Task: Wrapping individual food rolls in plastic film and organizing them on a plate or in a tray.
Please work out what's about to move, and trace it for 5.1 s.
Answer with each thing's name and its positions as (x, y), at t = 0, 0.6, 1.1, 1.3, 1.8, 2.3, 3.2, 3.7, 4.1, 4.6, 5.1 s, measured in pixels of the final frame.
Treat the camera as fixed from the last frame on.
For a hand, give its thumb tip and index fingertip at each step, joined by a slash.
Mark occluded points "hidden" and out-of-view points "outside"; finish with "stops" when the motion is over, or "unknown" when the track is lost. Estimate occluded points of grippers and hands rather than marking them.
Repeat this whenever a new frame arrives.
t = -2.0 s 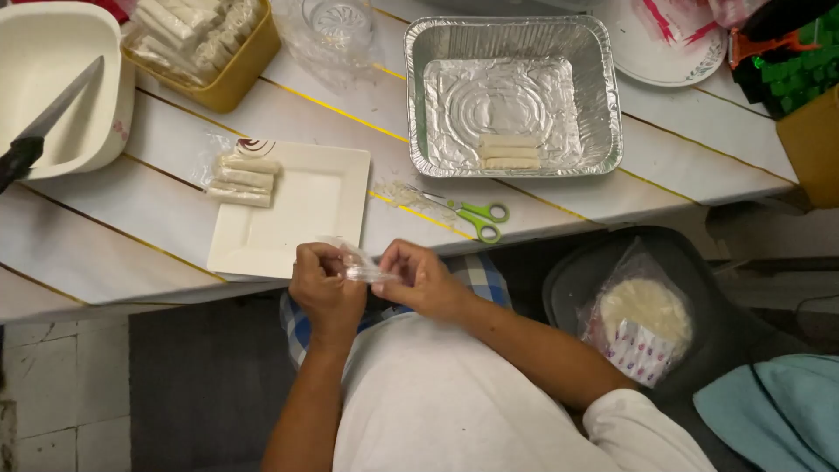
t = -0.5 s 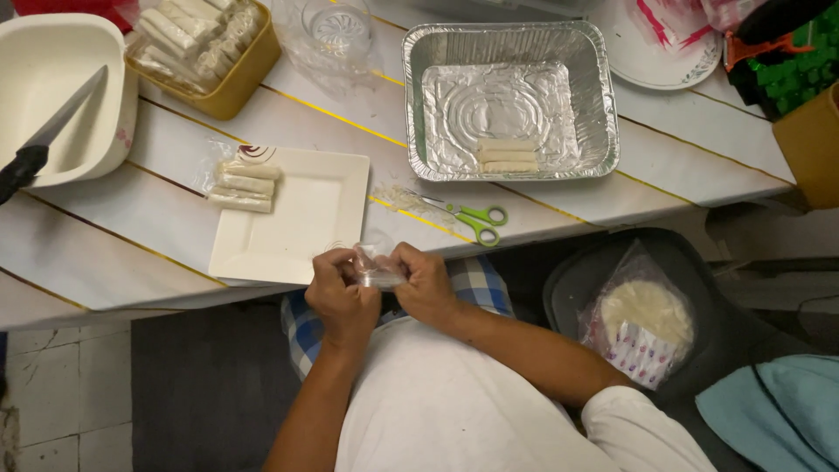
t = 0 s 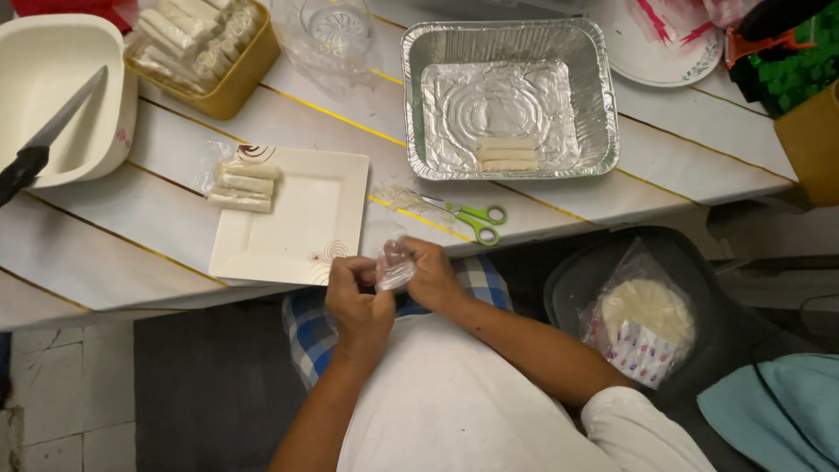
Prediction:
left hand: (380, 262)/(370, 268) (369, 265)/(374, 278) (369, 257)/(360, 272) (363, 260)/(363, 281) (373, 255)/(369, 285) (371, 255)/(355, 265) (369, 257)/(367, 281) (367, 261)/(364, 275) (356, 259)/(342, 243) (362, 255)/(365, 260) (403, 286)/(384, 261)
right hand: (386, 253)/(390, 263) (392, 252)/(405, 264) (384, 262)/(399, 272) (387, 246)/(403, 260) (382, 253)/(391, 250) (387, 259)/(394, 255) (384, 256)/(392, 249) (385, 251)/(393, 242) (395, 252)/(400, 242) (389, 260)/(389, 256) (389, 259)/(392, 250)

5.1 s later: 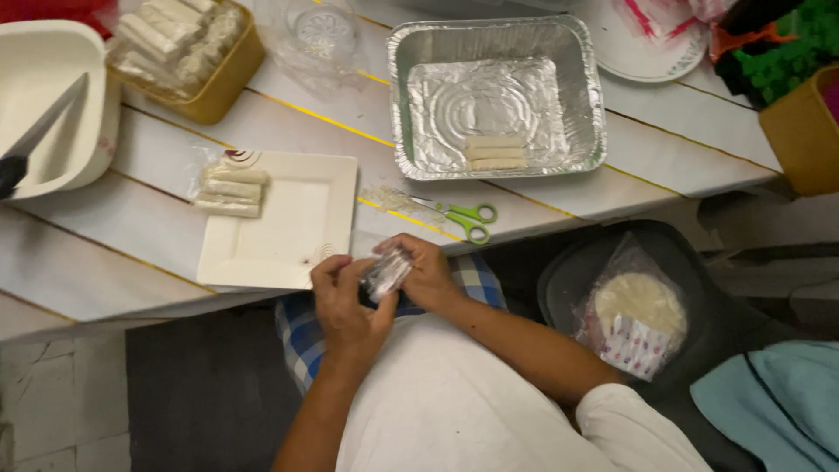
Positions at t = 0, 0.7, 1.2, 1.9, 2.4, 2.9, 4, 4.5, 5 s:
small clear plastic bag: (385, 274) (362, 267) (331, 259) (337, 251) (336, 241) (339, 230) stops
left hand: (391, 286)/(371, 262) (345, 284)/(350, 268) (309, 270)/(315, 260) (322, 267)/(323, 252) (321, 259)/(321, 243) (330, 232)/(325, 231) (328, 245)/(324, 227) (330, 235)/(325, 225) (333, 230)/(325, 227)
right hand: (377, 259)/(379, 251) (377, 280)/(366, 245) (372, 277)/(372, 237) (505, 134)/(497, 120) (504, 144)/(496, 129) (505, 156)/(498, 130) (507, 131)/(503, 129) (505, 143)/(502, 132) (511, 132)/(507, 125)

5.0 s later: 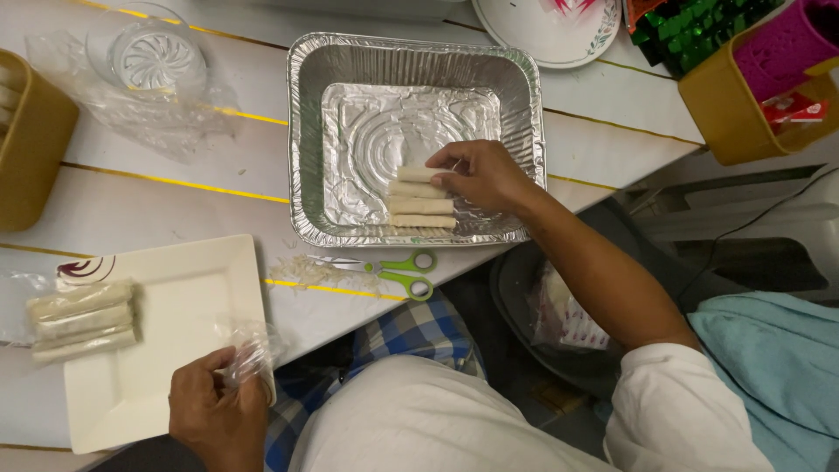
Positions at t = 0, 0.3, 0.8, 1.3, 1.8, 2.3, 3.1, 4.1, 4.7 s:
small clear plastic bag: (249, 351) (250, 352) (250, 352) (250, 352) (252, 357) (254, 365) (248, 356) (259, 378) (219, 400)
pale spring roll: (421, 206) (421, 206) (421, 206) (419, 202) (417, 198) (422, 189) (361, 299) (292, 365) (242, 377)
left hand: (243, 353)/(230, 355) (244, 355)/(232, 357) (245, 355)/(233, 358) (245, 355)/(235, 362) (251, 368)/(233, 363) (248, 375)/(233, 377) (239, 377)/(231, 374) (269, 397)/(256, 392) (247, 417)/(239, 411)
right hand: (435, 180)/(429, 168) (431, 178)/(427, 166) (437, 202)/(433, 188) (433, 207)/(431, 190) (436, 200)/(438, 194) (443, 189)/(445, 189) (391, 298)/(391, 282) (304, 383)/(306, 356) (261, 385)/(271, 357)

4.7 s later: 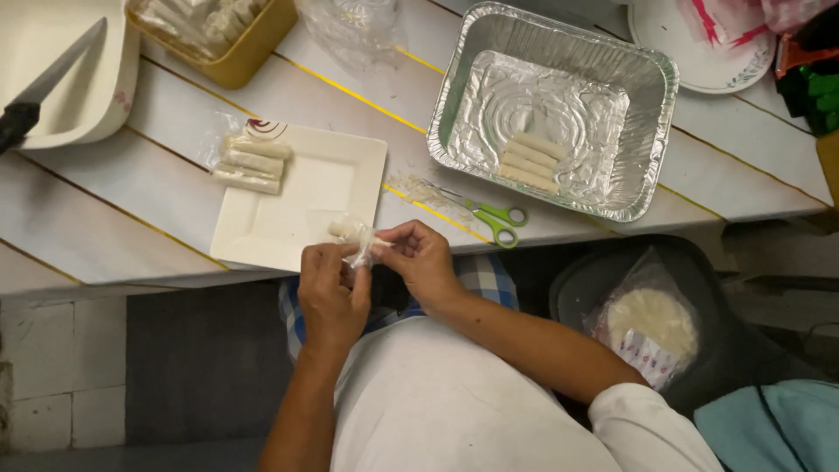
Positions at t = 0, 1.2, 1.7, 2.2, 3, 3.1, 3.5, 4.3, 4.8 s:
small clear plastic bag: (345, 237) (333, 239) (334, 235) (345, 226) (336, 223) (334, 223) (335, 225) (353, 214) (357, 213)
pale spring roll: (358, 237) (336, 238) (331, 231) (337, 222) (332, 223) (332, 224) (332, 225) (347, 212) (352, 208)
left hand: (357, 262)/(357, 251) (336, 264)/(347, 257) (332, 256)/(341, 251) (341, 245)/(335, 228) (348, 254)/(346, 241) (349, 254)/(346, 241) (345, 248)/(339, 237) (364, 241)/(360, 229) (380, 246)/(360, 232)
right hand: (370, 249)/(381, 234) (353, 256)/(347, 221) (356, 243)/(357, 228) (376, 225)/(380, 224) (365, 238)/(370, 204) (365, 238)/(374, 210) (356, 248)/(361, 240) (368, 228)/(381, 221) (380, 221)/(388, 222)

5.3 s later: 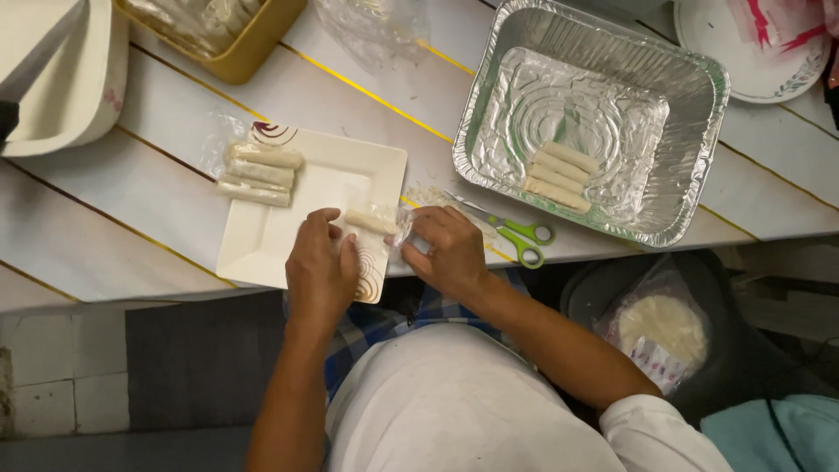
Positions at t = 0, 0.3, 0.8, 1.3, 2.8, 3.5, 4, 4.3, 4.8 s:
small clear plastic bag: (375, 226) (375, 216) (377, 217) (379, 216) (385, 212) (387, 217) (378, 222) (376, 221) (372, 241)
pale spring roll: (371, 222) (374, 213) (374, 215) (378, 216) (382, 207) (384, 210) (378, 210) (379, 205) (369, 231)
left hand: (348, 237)/(334, 213) (353, 230)/(341, 214) (358, 231)/(338, 215) (355, 229)/(344, 224) (369, 248)/(344, 236) (408, 239)/(387, 232) (396, 258)/(393, 256) (393, 260)/(390, 258) (389, 272)/(387, 267)
right hand: (399, 238)/(413, 234) (403, 232)/(422, 232) (402, 231)/(416, 228) (405, 229)/(421, 230) (406, 230)/(421, 221) (404, 232)/(416, 192) (382, 235)/(399, 206) (392, 219)/(400, 205) (376, 254)/(388, 224)

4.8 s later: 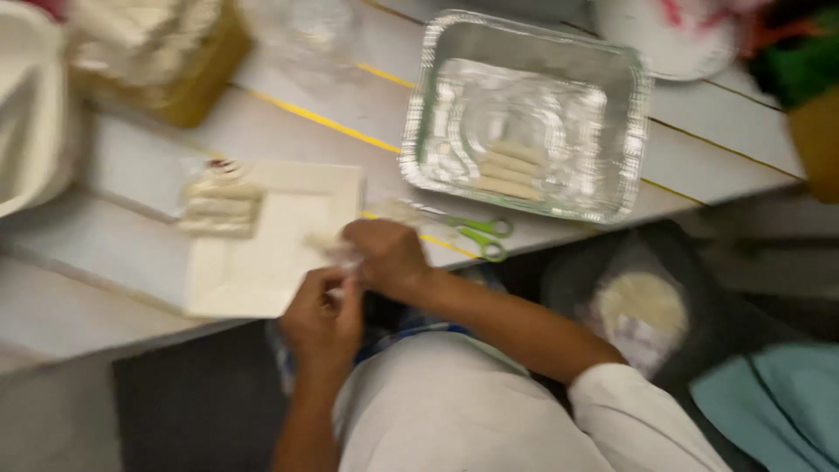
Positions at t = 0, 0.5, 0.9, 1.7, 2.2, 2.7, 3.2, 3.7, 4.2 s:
pale spring roll: (516, 152) (516, 152) (516, 152) (521, 148) (424, 258) (374, 280) (355, 271) (324, 268) (319, 266)
left hand: (349, 281)/(346, 276) (352, 275)/(347, 275) (347, 274)/(341, 275) (344, 273)/(337, 272) (338, 279)/(336, 280) (337, 285)/(336, 283) (350, 290)/(346, 289) (347, 290)/(345, 288) (331, 287)/(328, 286)
right hand: (338, 266)/(346, 236) (360, 273)/(358, 227) (528, 146)/(533, 120) (534, 156)/(537, 147) (438, 271)/(437, 251) (392, 289)/(391, 276) (366, 279)/(371, 268) (360, 283)/(359, 269) (348, 272)/(359, 239)

